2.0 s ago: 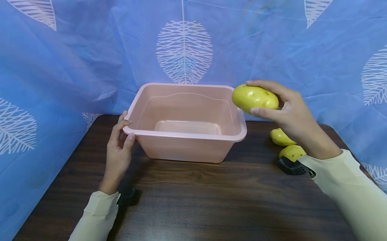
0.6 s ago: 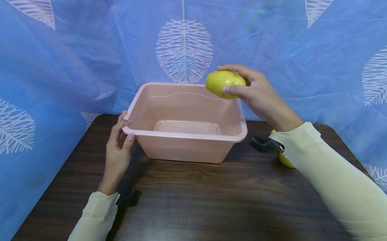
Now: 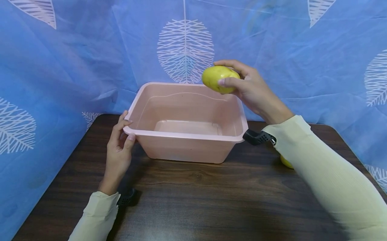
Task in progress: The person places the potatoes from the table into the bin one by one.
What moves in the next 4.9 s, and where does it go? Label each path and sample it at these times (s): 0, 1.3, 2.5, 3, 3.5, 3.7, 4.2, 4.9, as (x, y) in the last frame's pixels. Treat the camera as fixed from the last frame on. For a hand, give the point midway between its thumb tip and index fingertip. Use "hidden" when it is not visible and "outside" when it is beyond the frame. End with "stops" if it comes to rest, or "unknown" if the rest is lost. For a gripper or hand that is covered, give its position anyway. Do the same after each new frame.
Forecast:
yellow potato: (221, 79) (199, 78) (182, 90) (176, 97) (175, 106) (176, 110) (176, 115) (175, 120)
right hand: (221, 73) (199, 72) (182, 87) (176, 95) (175, 105) (175, 109) (175, 114) (176, 118)

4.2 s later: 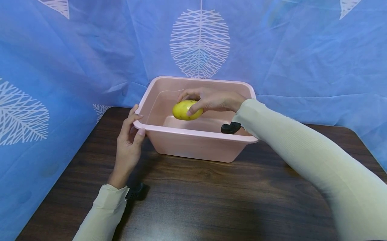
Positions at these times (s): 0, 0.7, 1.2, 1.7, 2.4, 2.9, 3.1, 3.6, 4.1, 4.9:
yellow potato: (187, 110) (186, 116) (186, 118) (186, 118) (186, 122) (171, 126) stops
right hand: (186, 109) (186, 114) (186, 115) (187, 115) (189, 116) (189, 114) (188, 111) (194, 96) (206, 89) (229, 87)

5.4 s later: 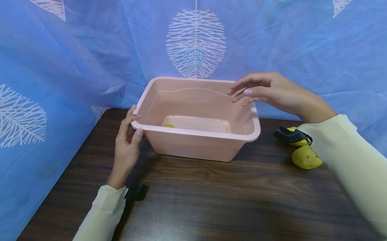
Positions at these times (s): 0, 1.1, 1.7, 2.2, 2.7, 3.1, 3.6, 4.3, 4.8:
right hand: (240, 90) (282, 109) (300, 122) (309, 134) (314, 142) (313, 150) (310, 156) stops

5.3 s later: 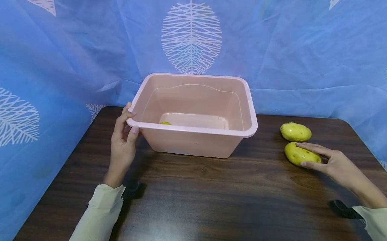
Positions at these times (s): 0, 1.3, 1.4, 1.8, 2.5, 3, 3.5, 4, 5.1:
yellow potato: (302, 155) (303, 159) (304, 158) (304, 158) (305, 153) (306, 151) (303, 150) (301, 148) (298, 147)

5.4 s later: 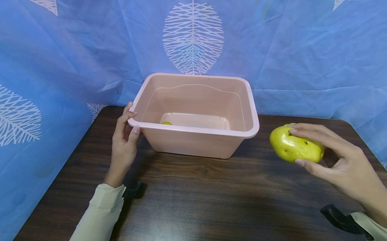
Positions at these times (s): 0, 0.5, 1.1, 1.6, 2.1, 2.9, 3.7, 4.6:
yellow potato: (297, 145) (294, 139) (286, 129) (282, 122) (267, 114) (253, 103) (242, 93) (226, 80)
right hand: (299, 148) (298, 142) (290, 131) (287, 124) (271, 115) (255, 100) (243, 88) (226, 75)

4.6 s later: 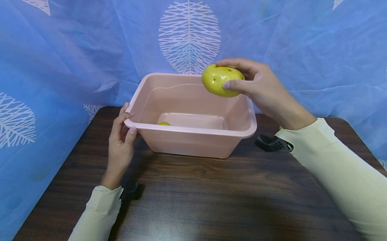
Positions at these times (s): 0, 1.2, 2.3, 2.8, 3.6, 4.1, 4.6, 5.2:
yellow potato: (223, 80) (206, 72) (179, 82) (173, 87) (174, 91) (175, 95) (178, 98) (176, 116)
right hand: (223, 74) (205, 67) (177, 78) (172, 82) (173, 85) (176, 90) (179, 94) (181, 91)

